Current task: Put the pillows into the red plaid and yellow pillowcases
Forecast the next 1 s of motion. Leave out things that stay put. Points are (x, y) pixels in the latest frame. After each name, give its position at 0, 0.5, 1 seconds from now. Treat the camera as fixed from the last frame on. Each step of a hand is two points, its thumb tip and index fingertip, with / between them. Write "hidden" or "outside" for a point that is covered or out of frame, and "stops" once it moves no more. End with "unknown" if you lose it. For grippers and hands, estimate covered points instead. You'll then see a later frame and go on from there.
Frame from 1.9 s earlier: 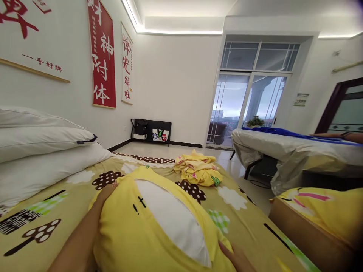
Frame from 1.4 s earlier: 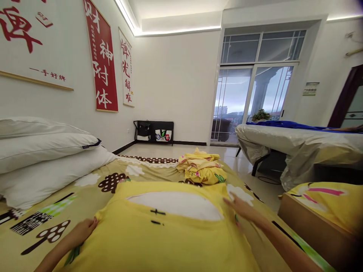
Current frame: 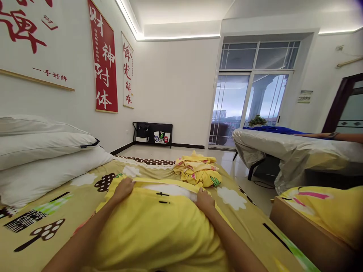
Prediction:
white pillow in yellow pillowcase: (159, 225) (157, 219) (172, 204)
left hand: (135, 182)/(132, 188) (136, 171)/(129, 181) (133, 180)/(129, 189)
right hand: (194, 200)/(202, 193) (213, 198)/(214, 197) (234, 159)/(233, 159)

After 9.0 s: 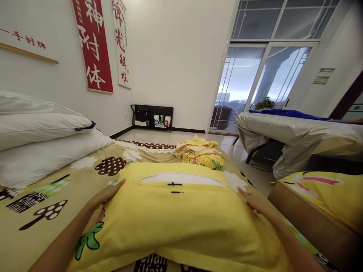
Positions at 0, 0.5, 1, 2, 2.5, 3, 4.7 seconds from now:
white pillow in yellow pillowcase: hidden (175, 200) (160, 205) (158, 200) (158, 191) (167, 198) (158, 208)

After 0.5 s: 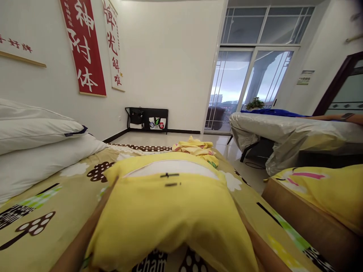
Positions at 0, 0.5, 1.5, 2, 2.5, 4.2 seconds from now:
white pillow in yellow pillowcase: (171, 202) (155, 209) (153, 203) (153, 195) (162, 202) (153, 212)
left hand: (117, 176)/(117, 182) (104, 185)/(101, 186) unknown

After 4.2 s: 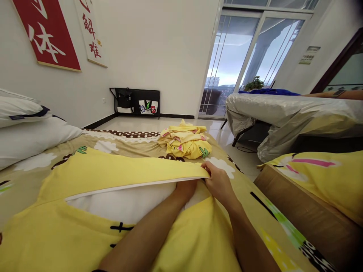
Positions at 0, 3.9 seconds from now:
white pillow in yellow pillowcase: (122, 219) (143, 268)
right hand: (208, 176)/(200, 170) (280, 133)/(265, 145)

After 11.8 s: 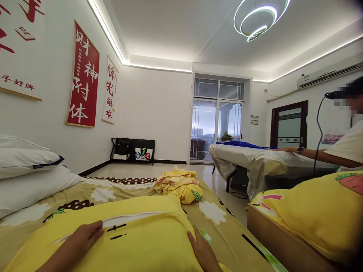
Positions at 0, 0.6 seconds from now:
white pillow in yellow pillowcase: (119, 240) (117, 250)
left hand: (103, 228)/(97, 237) (97, 228)/(104, 227)

